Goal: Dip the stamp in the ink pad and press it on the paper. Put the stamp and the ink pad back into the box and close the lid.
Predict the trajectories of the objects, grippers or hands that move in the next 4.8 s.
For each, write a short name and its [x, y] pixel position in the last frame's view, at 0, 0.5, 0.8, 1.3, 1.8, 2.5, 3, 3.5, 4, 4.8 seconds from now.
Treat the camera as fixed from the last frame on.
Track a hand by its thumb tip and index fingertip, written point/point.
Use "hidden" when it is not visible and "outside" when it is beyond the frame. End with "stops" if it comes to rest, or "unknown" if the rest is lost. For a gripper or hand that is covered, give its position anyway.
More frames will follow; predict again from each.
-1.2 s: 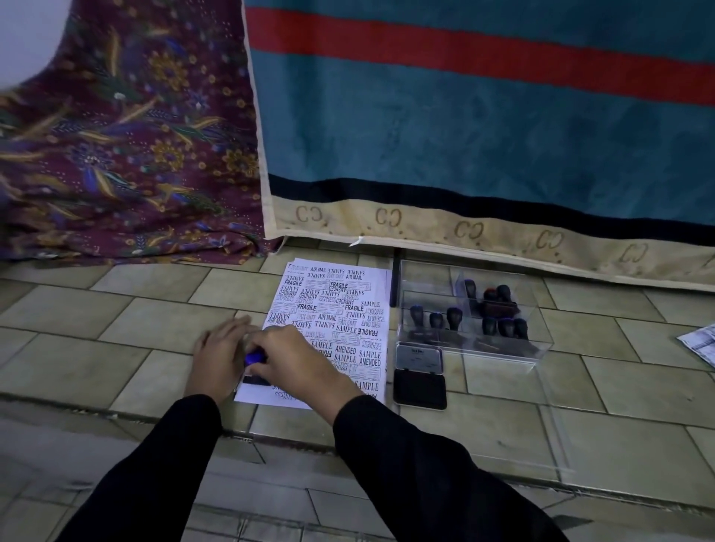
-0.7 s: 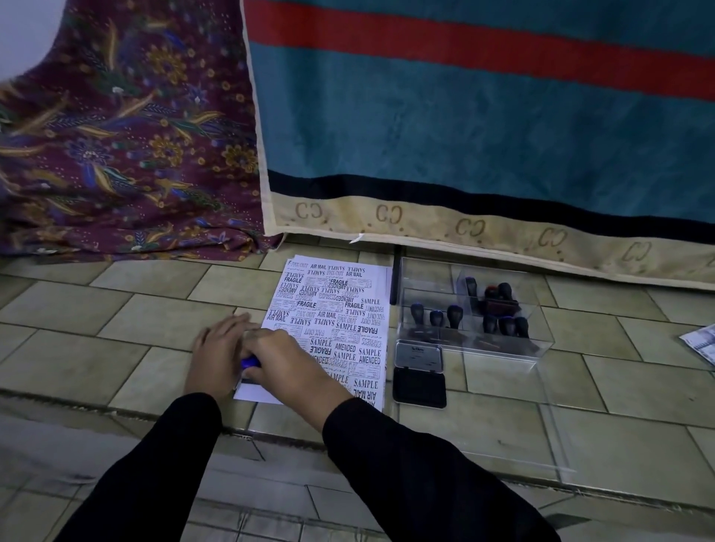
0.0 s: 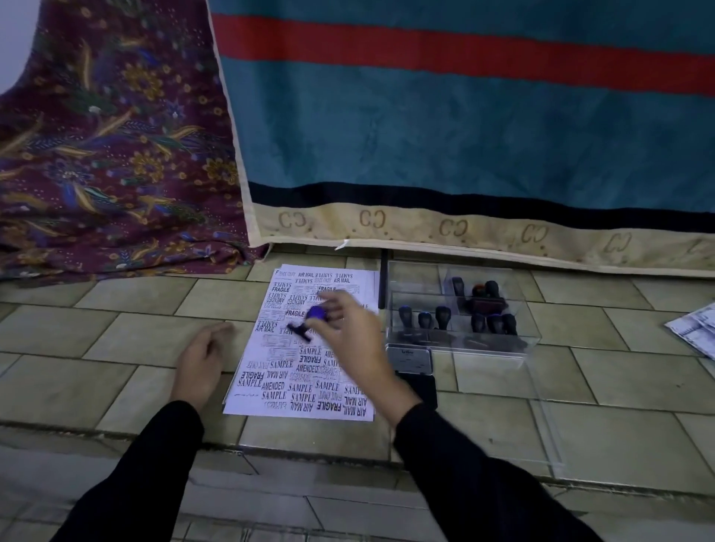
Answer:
blue-handled rubber stamp: [309, 321] [437, 299] [420, 312] [415, 316] stops
ink pad with white hinged cover: [412, 378] [412, 378] [412, 378] [409, 380] [408, 381] [408, 383] [409, 382] [406, 382] [423, 276] [413, 289]
left hand: [216, 351]/[231, 330] [399, 380]/[370, 314] [423, 414]/[379, 325] [422, 410]/[384, 330] [423, 414]/[387, 332] [423, 407]/[387, 331] [386, 354]/[386, 332] [371, 332]/[370, 318] [373, 342]/[373, 328] [375, 340]/[375, 326]
right hand: [307, 321]/[316, 297] [429, 300]/[435, 292] [419, 305]/[422, 304] [430, 343]/[435, 351] [428, 356]/[430, 359] [422, 396]/[424, 383] [403, 394]/[399, 367] [420, 388]/[404, 366] [422, 295]/[421, 267] [420, 305]/[411, 288]

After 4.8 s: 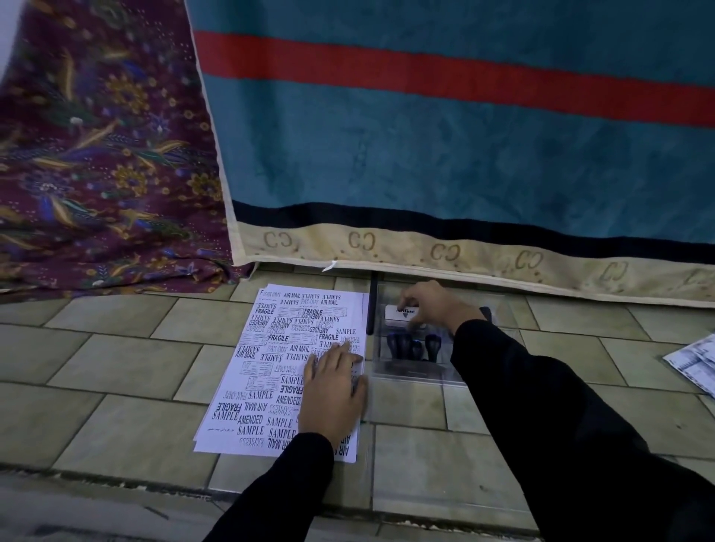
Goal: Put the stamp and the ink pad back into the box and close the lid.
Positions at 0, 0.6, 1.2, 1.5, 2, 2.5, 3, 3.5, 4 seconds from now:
clear plastic box lid: [450, 451] [450, 451] [453, 452] [455, 402] [450, 322] [447, 323] [447, 323] [448, 324] [448, 330]
left hand: [361, 370]/[362, 354] [347, 346]/[352, 334] [354, 431]/[356, 441] [357, 379]/[347, 392] [377, 323]/[376, 313] [379, 323]/[374, 311] [378, 324]/[373, 312] [377, 329]/[372, 316] [377, 335]/[373, 324]
right hand: [410, 332]/[402, 312] [462, 352]/[465, 351] [545, 454]/[551, 460] [545, 402]/[547, 404] [519, 332]/[519, 329] [513, 330]/[517, 330] [524, 346]/[521, 336] [520, 344]/[527, 353] [522, 347]/[526, 357]

